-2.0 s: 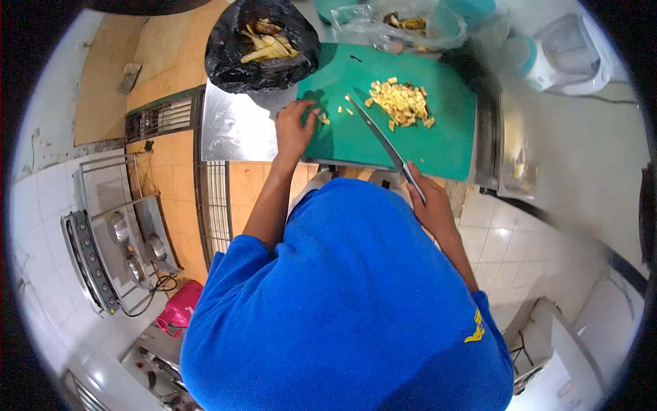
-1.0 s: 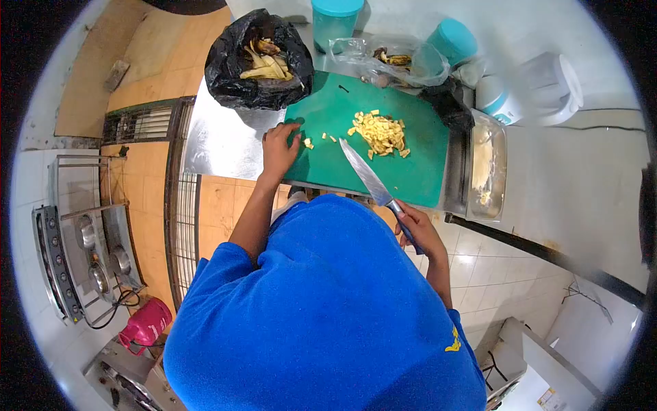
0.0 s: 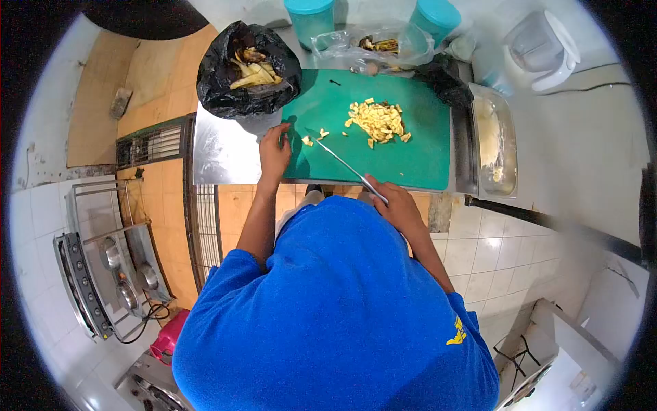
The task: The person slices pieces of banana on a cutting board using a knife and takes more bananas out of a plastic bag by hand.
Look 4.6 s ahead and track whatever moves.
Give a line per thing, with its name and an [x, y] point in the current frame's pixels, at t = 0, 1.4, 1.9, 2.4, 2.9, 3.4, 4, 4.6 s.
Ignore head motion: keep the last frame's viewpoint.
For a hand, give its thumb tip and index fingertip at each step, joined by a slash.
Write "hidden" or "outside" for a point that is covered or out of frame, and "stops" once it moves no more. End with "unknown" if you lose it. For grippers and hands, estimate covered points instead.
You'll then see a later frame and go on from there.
steel kitchen knife: [353, 172] [366, 170] [366, 173] [363, 177] [361, 176] [370, 172] [363, 176] [369, 179]
small peeled banana pieces: [308, 140] [322, 142] stops
left hand: [286, 136]/[287, 125] [322, 148]/[320, 138] [321, 148]/[318, 142] [325, 152]/[318, 142] [325, 151]/[318, 142] [322, 147]/[317, 140] [321, 148]/[314, 133] [321, 147]/[314, 132]
right hand: [373, 198]/[368, 175] [388, 202]/[384, 179] [387, 203]/[383, 181] [381, 205]/[377, 182] [382, 203]/[377, 181] [391, 203]/[386, 181] [388, 208]/[383, 187] [393, 211]/[389, 190]

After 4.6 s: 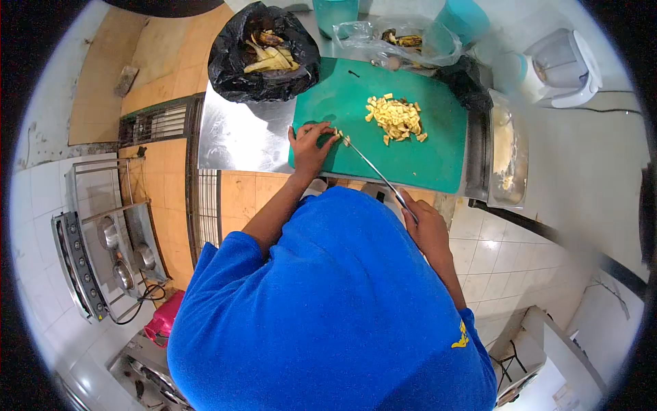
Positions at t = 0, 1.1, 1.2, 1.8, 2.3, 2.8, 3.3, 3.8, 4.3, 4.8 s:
steel kitchen knife: [383, 178] [377, 172] [377, 171] [376, 174] [374, 173] [383, 170] [393, 170] [401, 162] [409, 178] [451, 173]
small peeled banana pieces: [342, 136] [339, 137] [339, 137] [339, 137] [339, 137] [343, 141] [366, 130] hidden hidden hidden
left hand: [335, 139]/[329, 124] [318, 129]/[315, 118] [317, 130]/[316, 119] [317, 129]/[313, 118] [316, 129]/[314, 119] [328, 143]/[325, 125] [275, 137]/[269, 123] [304, 118]/[303, 104] [344, 85]/[347, 74] [410, 46]/[396, 38]
right hand: [405, 212]/[402, 191] [397, 200]/[392, 177] [397, 200]/[393, 179] [394, 202]/[391, 179] [394, 206]/[390, 182] [404, 208]/[402, 186] [409, 209]/[408, 188] [404, 194]/[409, 173] [418, 215]/[422, 194] [448, 223]/[460, 205]

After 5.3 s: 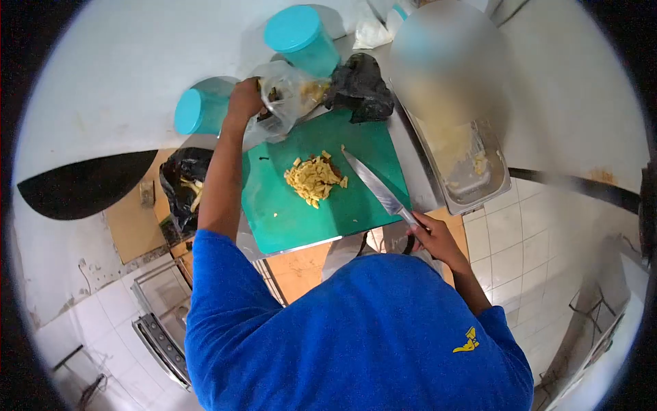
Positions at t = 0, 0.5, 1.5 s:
steel kitchen knife: [388, 199] [393, 185] [273, 152]
unpeeled overripe banana: [267, 100] [247, 113] [262, 112]
left hand: [265, 97]/[260, 84] [242, 122]/[230, 115] [247, 129]/[240, 128]
right hand: [411, 229]/[408, 216] [411, 226]/[411, 204] [294, 175]/[293, 150]

